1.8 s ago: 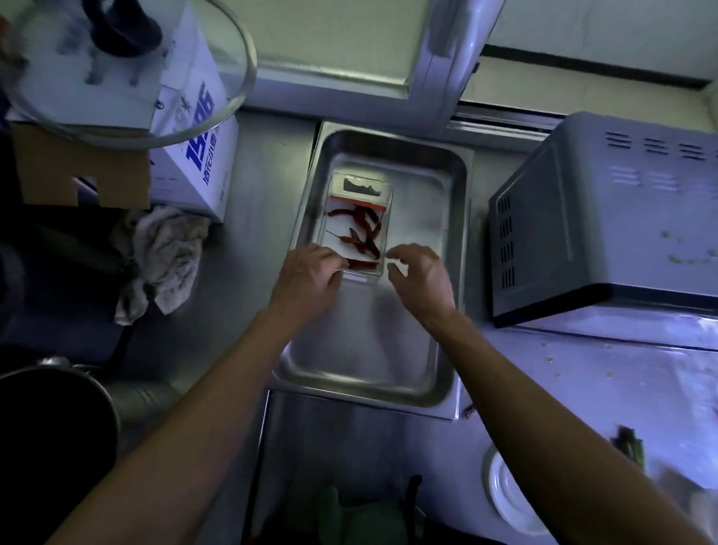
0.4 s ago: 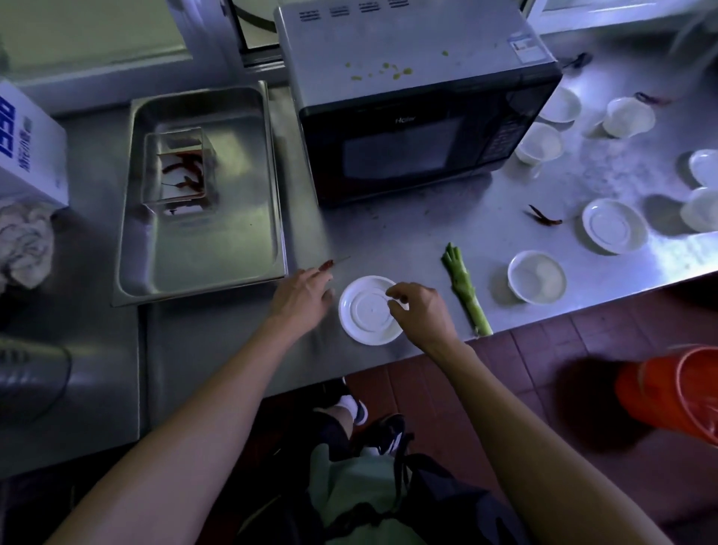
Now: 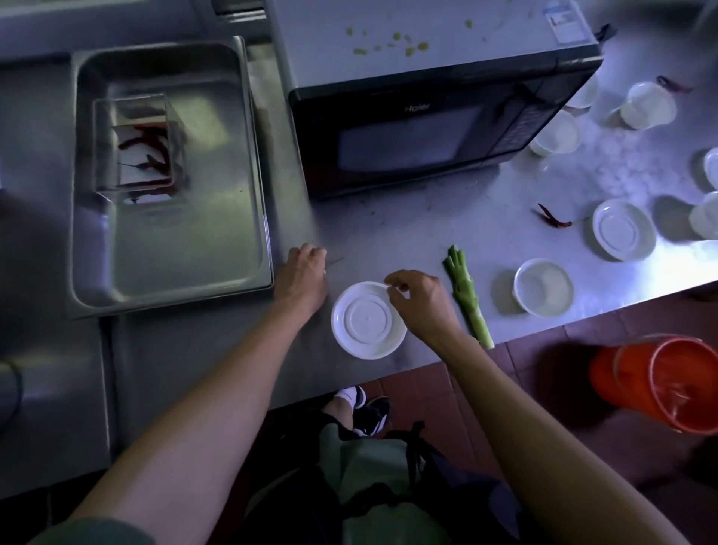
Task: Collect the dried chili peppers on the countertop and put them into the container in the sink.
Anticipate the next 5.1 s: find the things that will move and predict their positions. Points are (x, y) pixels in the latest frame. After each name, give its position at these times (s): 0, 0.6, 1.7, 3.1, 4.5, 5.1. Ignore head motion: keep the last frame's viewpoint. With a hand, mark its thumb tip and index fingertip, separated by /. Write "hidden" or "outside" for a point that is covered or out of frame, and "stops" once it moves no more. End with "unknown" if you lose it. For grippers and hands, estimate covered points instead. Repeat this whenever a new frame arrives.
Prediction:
dried red chili pepper: (331, 263) (361, 244) (588, 293) (491, 236) (256, 382) (194, 295)
dried red chili pepper: (554, 219) (554, 219) (554, 219) (543, 217) (314, 320) (241, 246)
left hand: (318, 267)/(322, 260) (357, 245)/(359, 245) (591, 294)/(601, 294) (501, 235)/(506, 227) (254, 402)/(260, 391) (186, 309)/(194, 295)
right hand: (395, 290)/(388, 282) (425, 262)/(419, 254) (661, 344)/(653, 331) (563, 217)/(551, 217) (326, 314)/(314, 315) (253, 242)/(243, 240)

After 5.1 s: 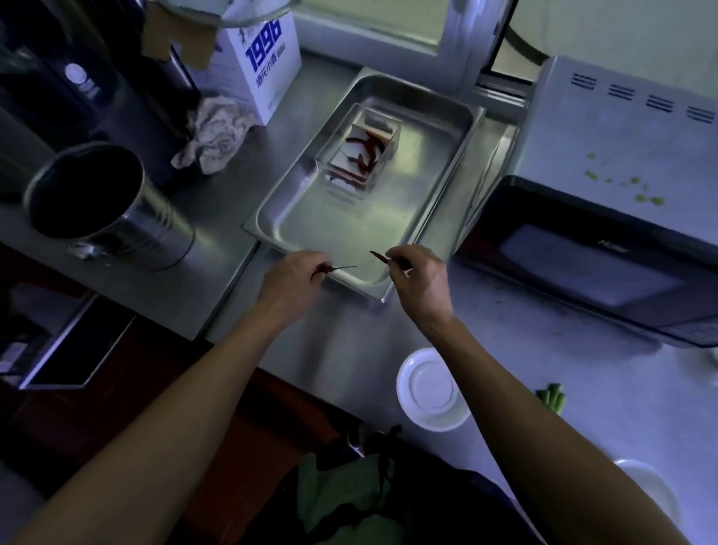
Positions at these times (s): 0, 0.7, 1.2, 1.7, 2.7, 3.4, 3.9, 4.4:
dried red chili pepper: (325, 269) (348, 191) (357, 158) (350, 167) (350, 167) hidden hidden hidden
dried red chili pepper: (386, 260) (394, 195) (379, 158) (358, 139) (346, 148) hidden hidden hidden
left hand: (318, 275)/(329, 270) (342, 186)/(353, 180) (344, 145)/(357, 143) (328, 146)/(338, 144) (325, 181)/(335, 173) (374, 287)/(387, 267) (468, 482)/(496, 448) outside
right hand: (397, 262)/(390, 256) (408, 203)/(405, 196) (390, 167)/(389, 162) (366, 146)/(365, 142) (359, 184)/(361, 176) (413, 313)/(425, 296) outside outside

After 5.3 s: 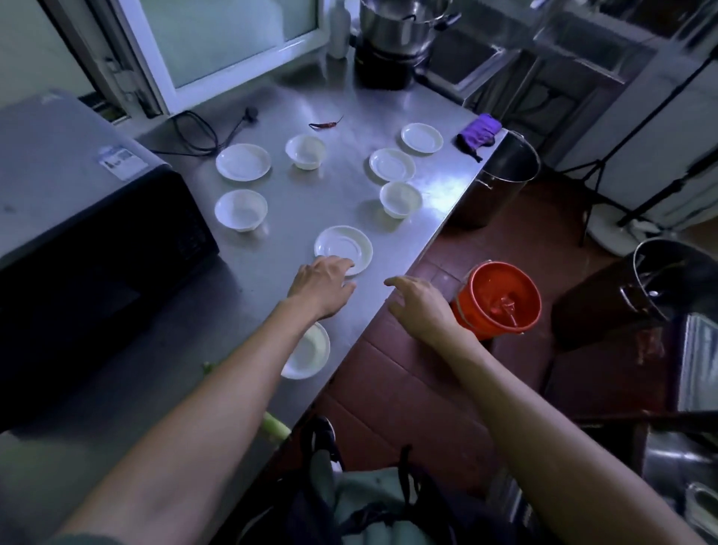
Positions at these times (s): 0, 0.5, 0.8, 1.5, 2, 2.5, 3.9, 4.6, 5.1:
dried red chili pepper: (324, 125) (324, 125) (324, 125) (324, 125) (319, 125) (324, 129) (278, 318) outside outside
left hand: (352, 280)/(349, 262) (314, 241)/(310, 229) (306, 206)/(299, 198) (320, 141)/(311, 136) (313, 129)/(305, 127) (312, 132)/(302, 131) (289, 376)/(259, 367) outside outside
right hand: (392, 301)/(387, 281) (355, 240)/(349, 226) (337, 189)/(332, 178) (342, 124)/(334, 119) (330, 118)/(321, 122) (325, 122)/(334, 129) (290, 312)/(278, 318) outside outside

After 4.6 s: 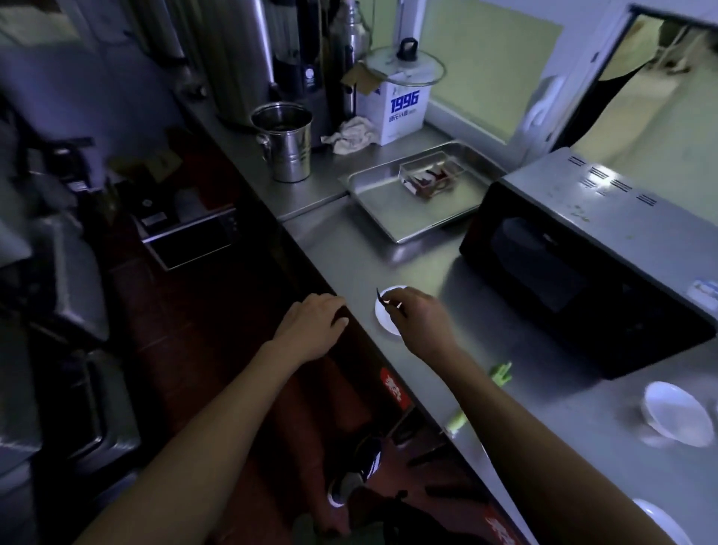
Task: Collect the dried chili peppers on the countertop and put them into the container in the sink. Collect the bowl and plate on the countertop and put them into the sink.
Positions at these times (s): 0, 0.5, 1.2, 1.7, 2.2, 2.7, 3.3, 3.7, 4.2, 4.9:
dried red chili pepper: (384, 300) (402, 242) (418, 205) (420, 177) (421, 162) (421, 166) hidden hidden hidden hidden
clear plastic container: (430, 176) (430, 176) (430, 176) (430, 176) (430, 176) (430, 176) (438, 170) (449, 163) stops
left hand: (346, 316)/(345, 298) (358, 253)/(359, 241) (393, 202)/(398, 198) (396, 183)/(401, 182) (404, 173)/(410, 173) (396, 168)/(402, 168) (397, 177)/(408, 172) (409, 172)/(421, 165) (409, 176)/(419, 174) (413, 245)/(426, 244)
right hand: (392, 307)/(384, 301) (406, 246)/(400, 241) (421, 205)/(419, 204) (421, 178)/(420, 177) (425, 162)/(423, 163) (414, 176)/(418, 178) (422, 181)/(433, 179) (433, 177)/(444, 175) (427, 186)/(437, 181) (420, 274)/(433, 267)

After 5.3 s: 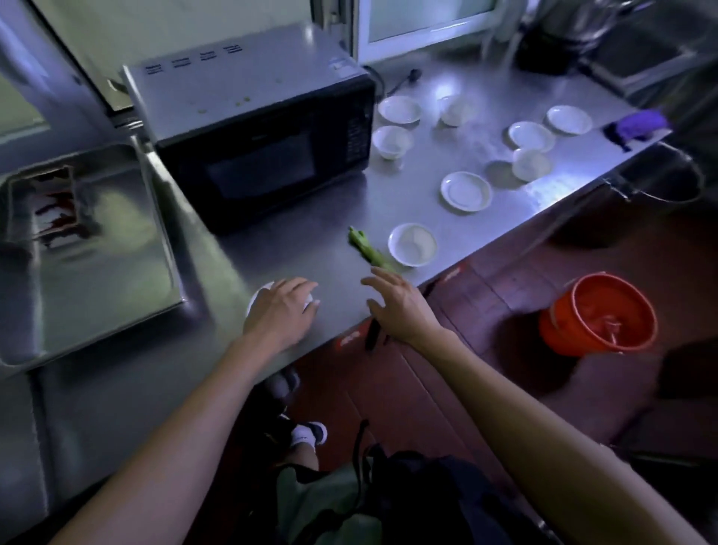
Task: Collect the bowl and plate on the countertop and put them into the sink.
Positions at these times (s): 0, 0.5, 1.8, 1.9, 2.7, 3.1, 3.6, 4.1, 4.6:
small white bowl: (412, 245) (412, 245) (430, 208) (434, 198) (474, 165) (461, 167) (395, 195) (302, 298) (231, 393)
small white bowl: (531, 164) (531, 164) (531, 164) (531, 164) (526, 163) (509, 154) (442, 170) (349, 239) (277, 316)
left hand: (315, 300)/(314, 284) (409, 297)/(410, 269) (440, 224)/(442, 188) (445, 213)/(445, 178) (493, 173)/(483, 146) (481, 174)/(467, 146) (424, 201)/(394, 168) (339, 306)/(289, 272) (274, 384)/(209, 372)
right hand: (373, 303)/(364, 282) (459, 310)/(453, 289) (472, 217)/(473, 203) (479, 208)/(481, 193) (517, 171)/(524, 148) (501, 165)/(505, 140) (434, 190)/(425, 154) (352, 273)/(326, 223) (287, 348)/(246, 303)

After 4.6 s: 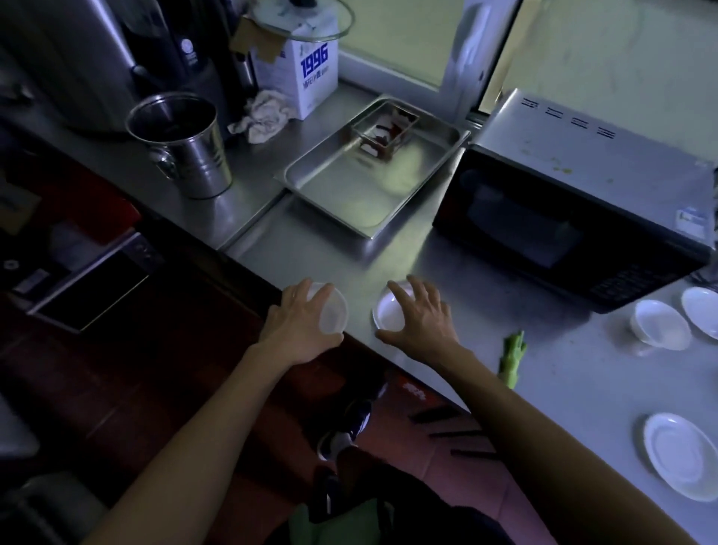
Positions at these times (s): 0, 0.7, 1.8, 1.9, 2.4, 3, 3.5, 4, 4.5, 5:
small white bowl: (323, 309) (293, 214) (353, 158) (354, 158) (352, 154) hidden hidden hidden hidden hidden
small white bowl: (397, 309) (366, 206) (387, 155) (389, 156) (384, 155) (346, 144) (348, 152) stops
left hand: (344, 337)/(331, 284) (310, 234)/(300, 194) (355, 173)/(366, 148) (357, 173)/(367, 149) (355, 160)/(361, 145) (320, 130)/(322, 134) (318, 131)/(322, 135) (327, 146)/(335, 144) (352, 176)/(364, 171) (391, 257)/(413, 247)
right hand: (376, 332)/(393, 280) (347, 231)/(365, 192) (365, 172)/(394, 150) (367, 172)/(396, 151) (364, 167)/(392, 147) (330, 156)/(351, 135) (329, 162)/(351, 142) (347, 165)/(364, 156) (374, 194)/(394, 183) (414, 292)/(447, 280)

